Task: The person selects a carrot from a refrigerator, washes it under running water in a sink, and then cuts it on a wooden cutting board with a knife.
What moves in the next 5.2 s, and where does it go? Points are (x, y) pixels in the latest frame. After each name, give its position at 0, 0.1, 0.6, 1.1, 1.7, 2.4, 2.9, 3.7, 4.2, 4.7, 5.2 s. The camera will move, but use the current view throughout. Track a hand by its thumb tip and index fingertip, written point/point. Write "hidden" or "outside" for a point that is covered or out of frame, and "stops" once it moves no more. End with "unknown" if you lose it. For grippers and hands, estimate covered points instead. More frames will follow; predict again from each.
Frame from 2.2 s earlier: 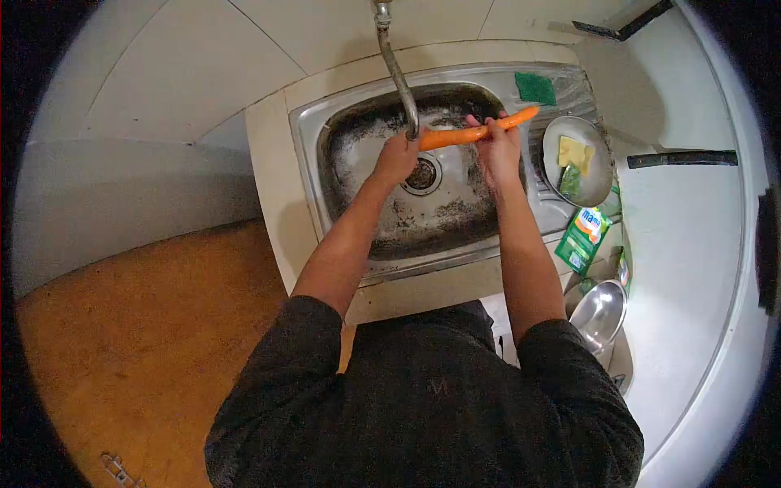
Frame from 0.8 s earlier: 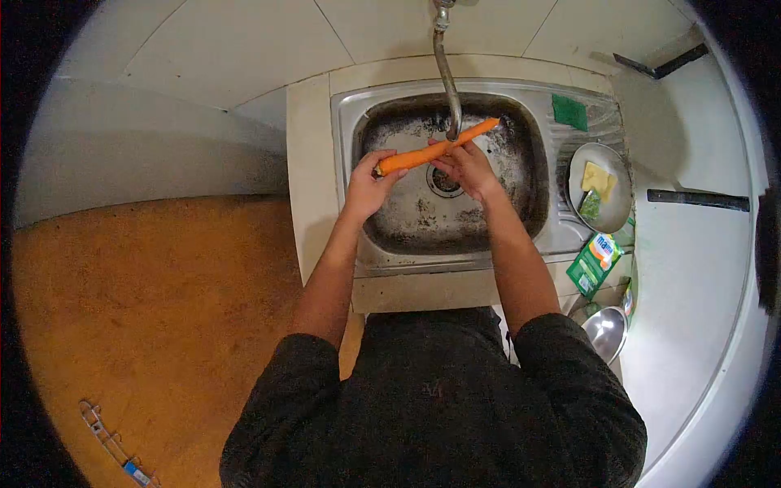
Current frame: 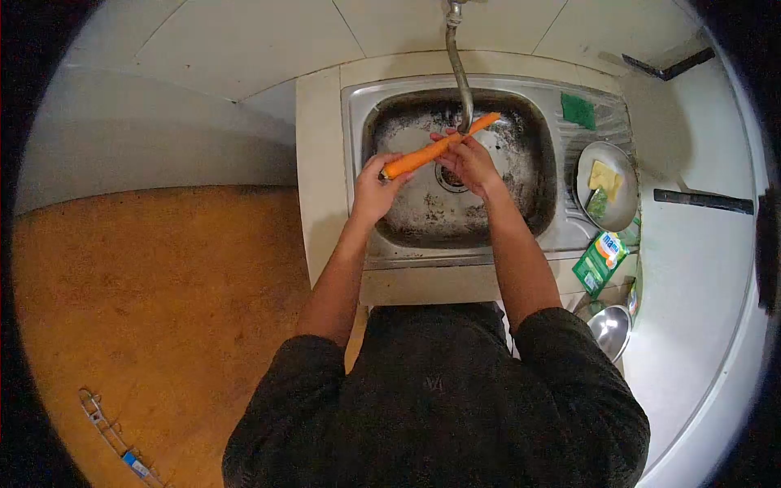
long orange carrot: (441, 146) (440, 147) (439, 147) (439, 140) (431, 156) (396, 161) (398, 160) (391, 168) (389, 170) (385, 179) (394, 168)
left hand: (409, 176)/(398, 158) (409, 176)/(398, 158) (412, 177)/(402, 158) (416, 174)/(404, 154) (393, 176)/(388, 162) (361, 188)/(355, 173) (357, 187)/(352, 171) (351, 195)/(347, 180) (351, 199)/(344, 184) (348, 205)/(342, 189) (354, 192)/(350, 179)
right hand: (450, 142)/(445, 131) (451, 143)/(446, 132) (452, 142)/(449, 138) (447, 127)/(451, 126) (465, 129)/(451, 129) (462, 134)/(454, 134) (470, 134)/(464, 136) (459, 140)/(458, 140) (453, 141)/(449, 147) (466, 136)/(457, 148) (465, 124)/(451, 130)

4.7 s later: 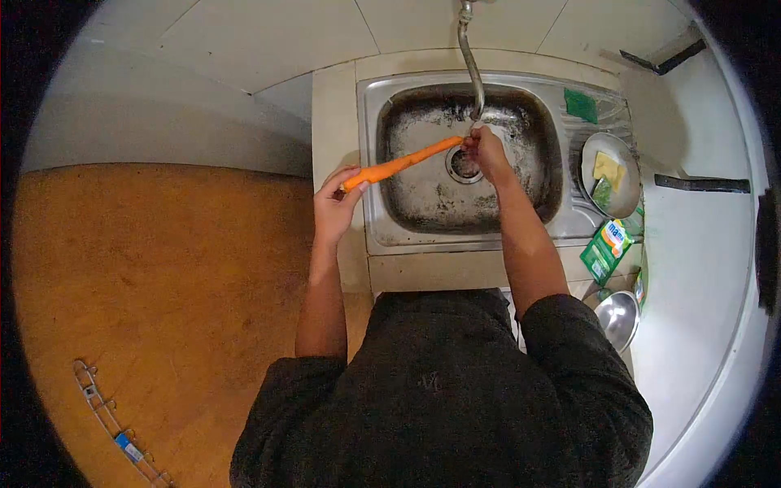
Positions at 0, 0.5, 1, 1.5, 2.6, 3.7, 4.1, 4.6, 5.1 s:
long orange carrot: (402, 162) (410, 153) (512, 128) (529, 132) (450, 133) (454, 143) stops
left hand: (365, 187)/(360, 171) (372, 175)/(367, 163) (466, 135)/(462, 124) (463, 130)/(465, 124) (412, 146)/(404, 140) (420, 171)/(414, 150) (416, 173)/(413, 152) (419, 177)/(419, 158) (413, 177)/(414, 158)
right hand: (477, 127)/(469, 138) (476, 114)/(463, 121) (551, 119)/(550, 116) (568, 125)/(567, 123) (462, 121)/(450, 126) (465, 133)/(459, 125) (460, 133)/(454, 126) (469, 132)/(456, 132) (460, 135)/(449, 133)

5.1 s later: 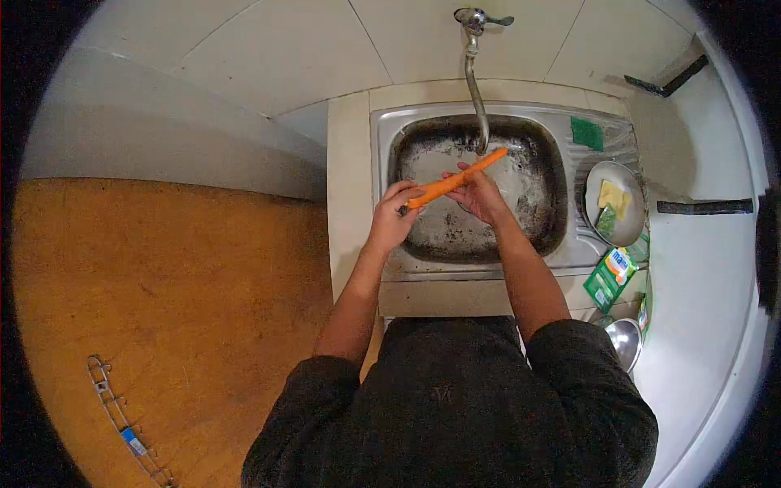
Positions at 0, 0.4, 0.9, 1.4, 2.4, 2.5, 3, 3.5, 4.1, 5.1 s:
long orange carrot: (456, 179) (458, 180) (461, 181) (460, 180) (415, 170) (416, 171) (413, 168) (428, 173) (451, 176) (452, 181)
left hand: (420, 208)/(422, 191) (422, 209)/(425, 190) (424, 209)/(428, 191) (423, 212)/(427, 194) (390, 203)/(381, 184) (391, 204)/(381, 186) (387, 201)/(377, 186) (396, 207)/(388, 191) (419, 203)/(418, 186) (423, 213)/(423, 196)
right hand: (466, 168)/(457, 165) (470, 169)/(459, 166) (470, 167)/(461, 166) (468, 169)/(460, 167) (466, 163)/(469, 176) (462, 168)/(467, 178) (464, 166)/(466, 169) (468, 145)/(462, 150) (462, 167)/(480, 153) (463, 175)/(482, 151)

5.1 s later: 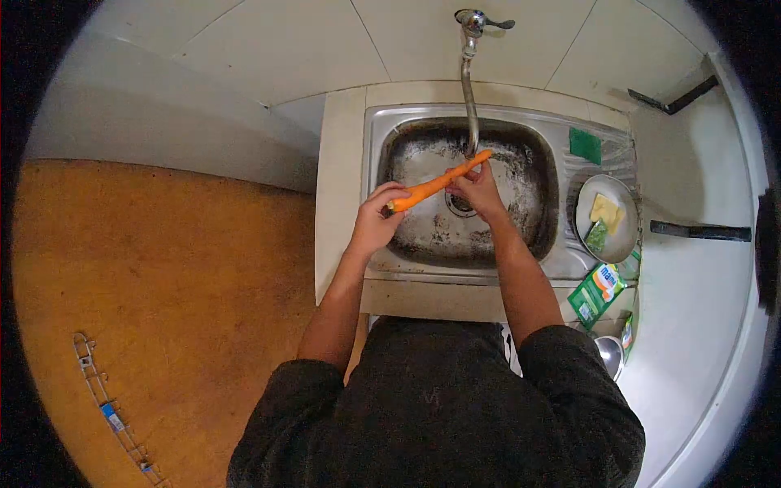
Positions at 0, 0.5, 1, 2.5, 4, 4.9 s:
long orange carrot: (441, 183) (447, 181) (456, 180) (458, 172) (472, 160) (478, 174)
left hand: (408, 214)/(408, 196) (412, 211)/(414, 194) (419, 210)/(424, 193) (418, 201)/(423, 184) (444, 174)/(445, 171) (444, 190)/(447, 178)
right hand: (453, 178)/(474, 155) (458, 177)/(478, 156) (468, 176)/(493, 160) (467, 169)/(492, 153) (505, 183)/(514, 169) (512, 143)/(509, 148)

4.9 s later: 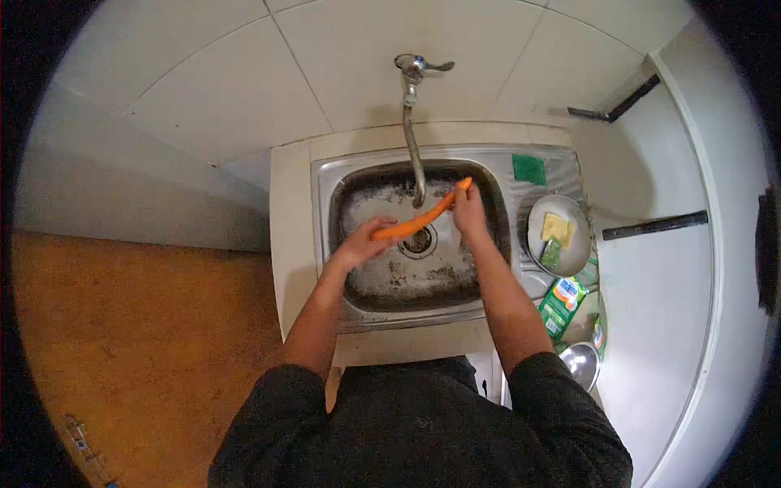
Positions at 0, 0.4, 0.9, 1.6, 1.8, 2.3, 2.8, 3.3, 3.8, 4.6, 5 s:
long orange carrot: (427, 217) (373, 232) (372, 234) (365, 234) (359, 236) (357, 254) (352, 263) (333, 340) (365, 412) outside outside
metal faucet lever handle: (439, 67) (439, 67) (441, 67) (427, 80) (427, 81) (418, 78) stops
left hand: (396, 239)/(397, 225) (346, 258)/(344, 253) (341, 260)/(342, 256) (332, 262)/(334, 258) (331, 263)/(333, 262) (340, 283)/(336, 282) (333, 293)/(327, 298) (324, 362)/(322, 357) (340, 429)/(337, 412) outside outside
right hand: (457, 181)/(455, 186) (406, 190)/(403, 194) (433, 73)/(450, 56) (431, 90)/(434, 88) (435, 88)/(436, 92) (432, 196)/(421, 209) (462, 243)/(469, 225) (460, 369)/(471, 347) (437, 419)/(462, 392) outside/(411, 476) outside

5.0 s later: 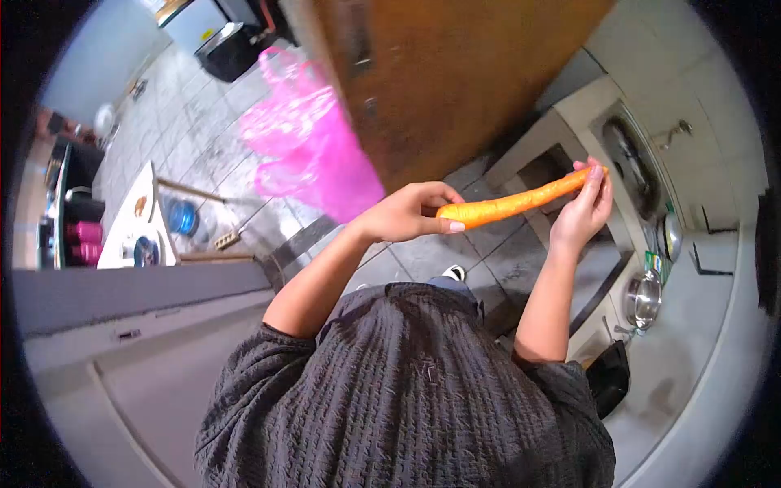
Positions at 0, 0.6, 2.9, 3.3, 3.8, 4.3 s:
long orange carrot: (525, 201) (247, 150) (164, 43) (144, 50) (117, 73) (95, 88)
left hand: (457, 230)/(461, 210) (221, 182)/(220, 164) (132, 75)/(131, 77) (118, 85)/(114, 87) (98, 99)/(99, 101) (83, 117)/(84, 117)
right hand: (598, 171)/(586, 158) (276, 120)/(284, 99) (169, 41)/(171, 37) (144, 52)/(147, 49) (119, 72)/(121, 72) (94, 89)/(96, 90)

